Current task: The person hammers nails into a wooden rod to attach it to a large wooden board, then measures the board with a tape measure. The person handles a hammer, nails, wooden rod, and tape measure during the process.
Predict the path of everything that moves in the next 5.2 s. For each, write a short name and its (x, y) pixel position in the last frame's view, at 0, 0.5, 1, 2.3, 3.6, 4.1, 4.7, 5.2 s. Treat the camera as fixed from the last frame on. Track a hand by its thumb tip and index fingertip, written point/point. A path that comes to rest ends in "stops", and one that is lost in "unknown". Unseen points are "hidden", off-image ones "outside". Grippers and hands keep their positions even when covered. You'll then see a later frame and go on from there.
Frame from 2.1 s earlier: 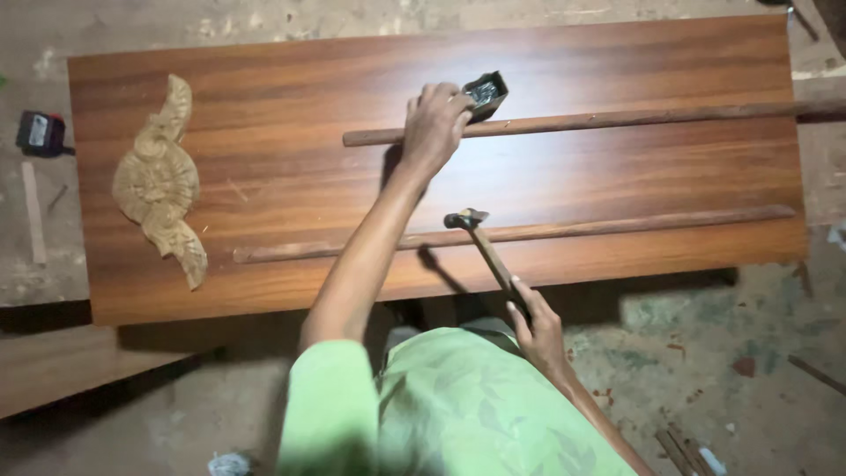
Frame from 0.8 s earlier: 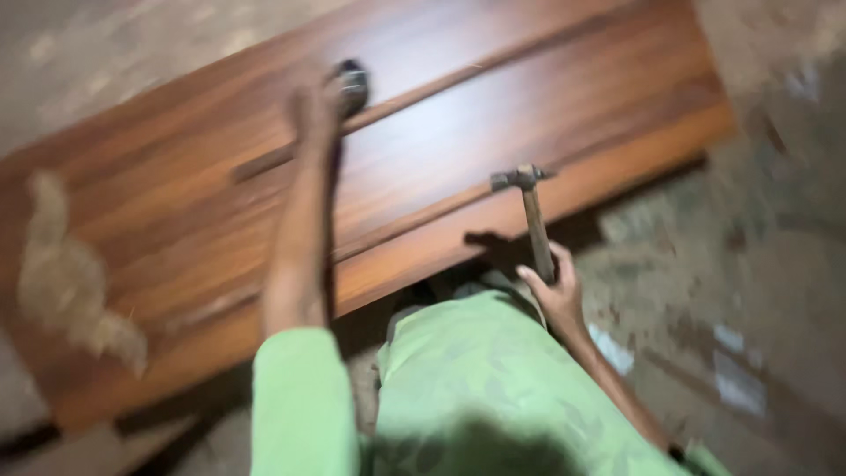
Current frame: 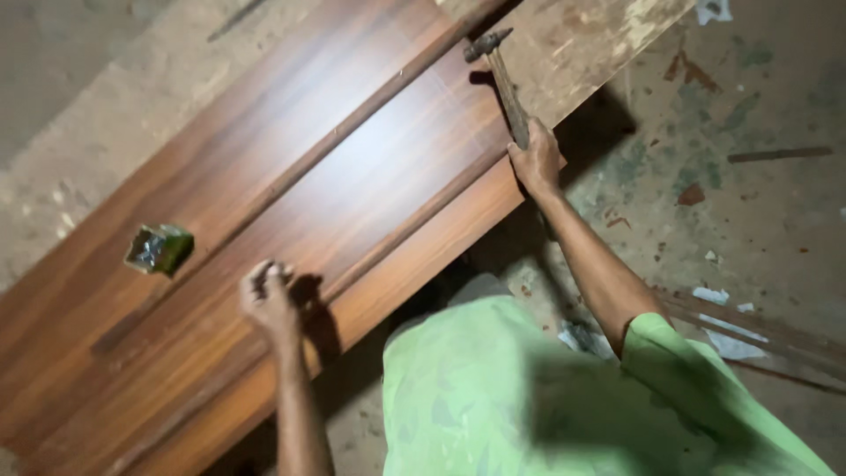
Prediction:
wooden-handled hammer: (509, 99) (555, 167) (543, 203) (486, 211) (499, 221) (439, 235) (455, 235) (520, 222)
small green box of nails: (160, 250) (160, 250) (160, 250) (160, 250) (189, 316) (237, 311) (277, 338) (210, 344)
left hand: (272, 269)/(270, 262) (413, 228)/(415, 221) (428, 203)/(431, 202) (433, 204)/(428, 200) (237, 295)/(184, 301) (273, 294)/(252, 274) (313, 291)/(306, 286) (266, 280)/(268, 280)
right hand: (509, 141)/(521, 124) (542, 206)/(554, 197) (537, 241)/(550, 236) (517, 235)/(499, 212) (520, 258)/(519, 226) (464, 275)/(464, 241) (477, 275)/(476, 237) (534, 261)/(539, 228)

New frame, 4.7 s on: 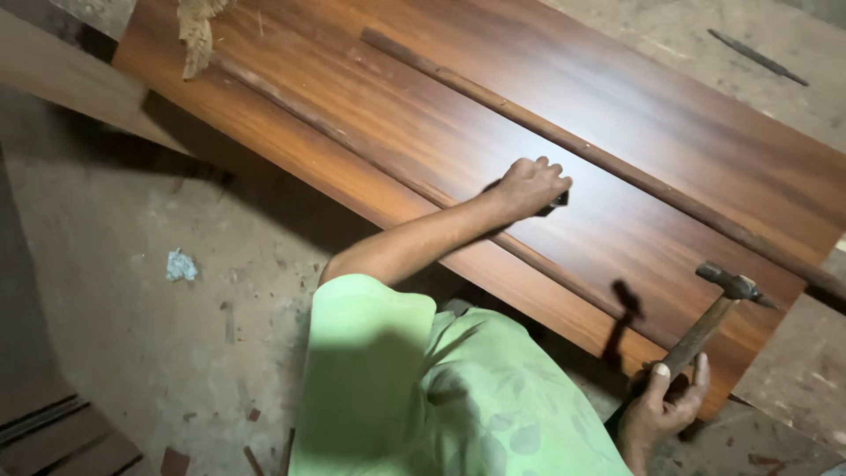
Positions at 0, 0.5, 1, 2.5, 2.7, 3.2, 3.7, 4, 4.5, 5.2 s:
wooden-handled hammer: (698, 333) (710, 388) (696, 367) (700, 364) (697, 362) (683, 338) (630, 282) (628, 280) (639, 285) (659, 335)
small green box of nails: (556, 193) (547, 130) stops
left hand: (550, 193)/(556, 185) (529, 136)/(528, 137) (499, 127)/(496, 129) (588, 228)/(588, 227) (580, 225)/(581, 224) (585, 226)/(583, 225) (581, 227)/(582, 222) (580, 229)/(580, 221) (569, 218)/(583, 203) (561, 201)/(574, 198)
right hand: (661, 367)/(703, 355) (673, 414)/(709, 408) (660, 403)/(690, 390) (671, 397)/(703, 385) (668, 395)/(700, 383) (660, 376)/(689, 360) (627, 324)/(648, 298) (626, 324)/(645, 292) (639, 334)/(660, 306) (644, 380)/(670, 362)

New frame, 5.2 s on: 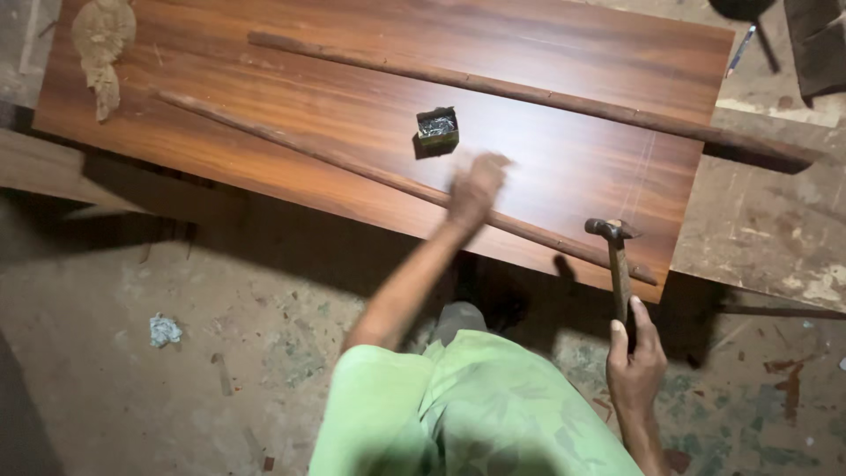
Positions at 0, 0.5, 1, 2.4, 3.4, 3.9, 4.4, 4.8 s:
wooden-handled hammer: (620, 280) (608, 239) (624, 225) (638, 308) (536, 224) (530, 225) (545, 214) (583, 250)
long thin wooden rod: (397, 182) (414, 175) (410, 175) (390, 162) (386, 159) (389, 160) (392, 152) (434, 177)
left hand: (496, 178)/(507, 170) (420, 111)/(425, 104) (422, 110)/(415, 105) (485, 186)/(485, 185) (485, 188)/(484, 181) (484, 188)/(485, 182) (468, 193)/(474, 168) (507, 200)/(511, 190)
right hand: (618, 328)/(637, 304) (620, 266)/(627, 253) (635, 243)/(643, 233) (614, 330)/(628, 330) (550, 260)/(551, 227) (550, 261)/(543, 225) (559, 268)/(558, 234) (584, 289)/(601, 262)

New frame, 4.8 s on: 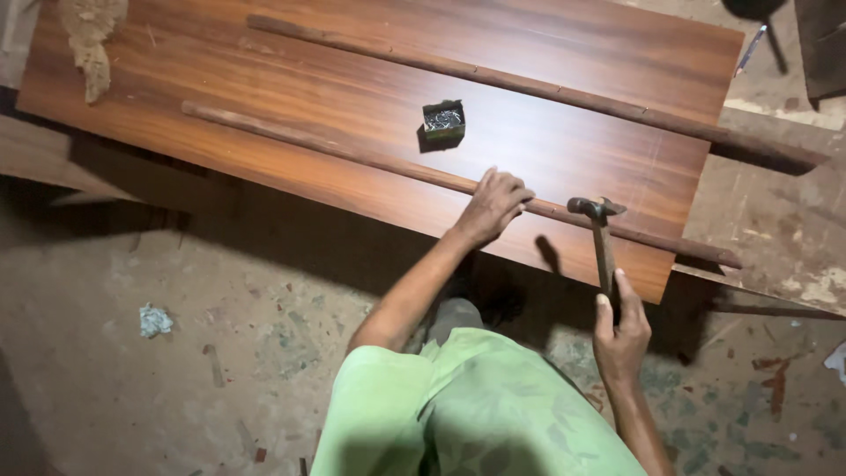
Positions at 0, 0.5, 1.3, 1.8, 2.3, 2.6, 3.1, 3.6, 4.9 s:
wooden-handled hammer: (604, 260) (607, 264) (618, 273) (617, 277) (626, 265) (617, 249) (566, 219) (539, 202) (605, 252)
long thin wooden rod: (452, 182) (464, 170) (464, 170) (464, 170) (496, 172) (493, 169) (487, 165) (485, 162) (559, 175)
left hand: (525, 205)/(528, 195) (441, 115)/(446, 106) (453, 182)/(451, 182) (463, 184)/(465, 175) (492, 170)/(492, 167) (491, 168)/(492, 164) (490, 166)/(493, 163) (490, 166)/(490, 156) (488, 126)/(488, 115)
right hand: (604, 300)/(622, 273) (604, 302)/(625, 278) (612, 310)/(632, 286) (609, 311)/(630, 286) (611, 300)/(637, 278) (604, 288)/(628, 264) (570, 259)/(584, 230) (549, 243)/(549, 208) (592, 290)/(615, 267)

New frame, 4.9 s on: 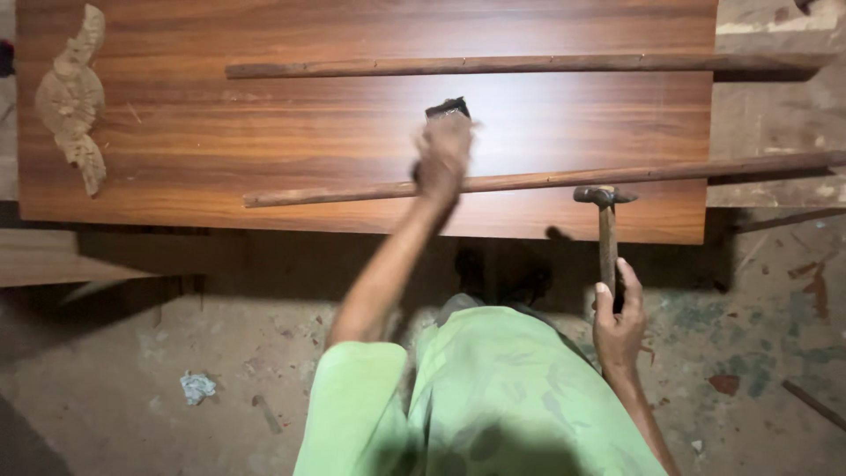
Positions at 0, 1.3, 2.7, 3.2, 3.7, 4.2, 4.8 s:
wooden-handled hammer: (607, 246) (589, 252) (588, 241) (557, 214) (516, 200) (522, 196) (574, 237)
long thin wooden rod: (549, 178) (549, 178) (559, 168) (558, 166) (553, 166) (560, 167) (604, 190)
left hand: (472, 137)/(470, 126) (442, 107)/(441, 107) (466, 172)/(466, 169) (468, 172)/(468, 171) (469, 177)/(467, 167) (460, 175)/(463, 154) (501, 202)/(499, 184)
right hand: (600, 285)/(619, 260) (584, 288)/(602, 262) (585, 275)/(604, 249) (565, 252)/(578, 225) (533, 237)/(529, 205) (537, 233)/(536, 199) (581, 281)/(593, 254)

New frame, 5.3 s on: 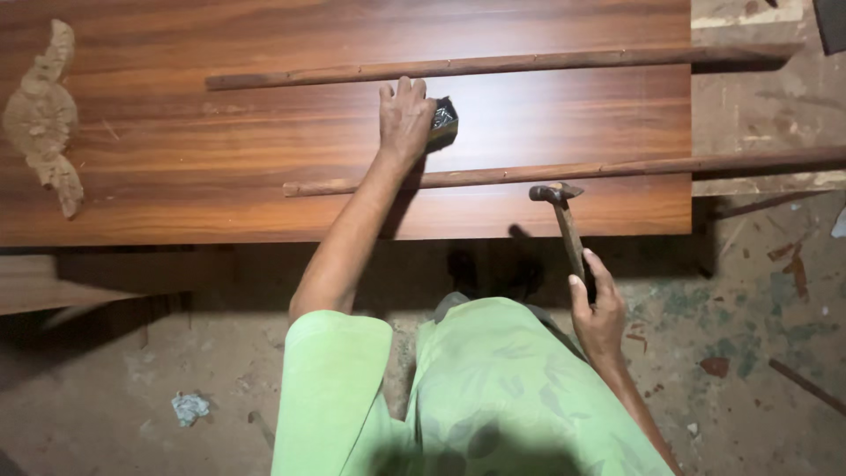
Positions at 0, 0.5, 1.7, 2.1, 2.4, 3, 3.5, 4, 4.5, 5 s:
wooden-handled hammer: (570, 238) (569, 233) (572, 223) (568, 221) (558, 217) (547, 216) (532, 209) (526, 209) (495, 193) (435, 175)
long thin wooden rod: (582, 171) (582, 171) (573, 155) (568, 154) (559, 150) (554, 150) (556, 161) (545, 156) (546, 155) (540, 158)
left hand: (428, 117)/(426, 111) (414, 108)/(415, 115) (418, 153)/(418, 150) (420, 154)/(420, 152) (421, 153)/(423, 152) (425, 154)/(425, 153) (420, 155)/(422, 152) (399, 152)/(399, 152) stops
right hand: (574, 278)/(589, 252) (572, 270)/(587, 243) (569, 263)/(588, 235) (564, 261)/(582, 233) (554, 258)/(572, 229) (545, 254)/(559, 225) (534, 249)/(552, 218) (530, 250)/(547, 220) (507, 235)/(514, 203) (462, 211)/(452, 181)

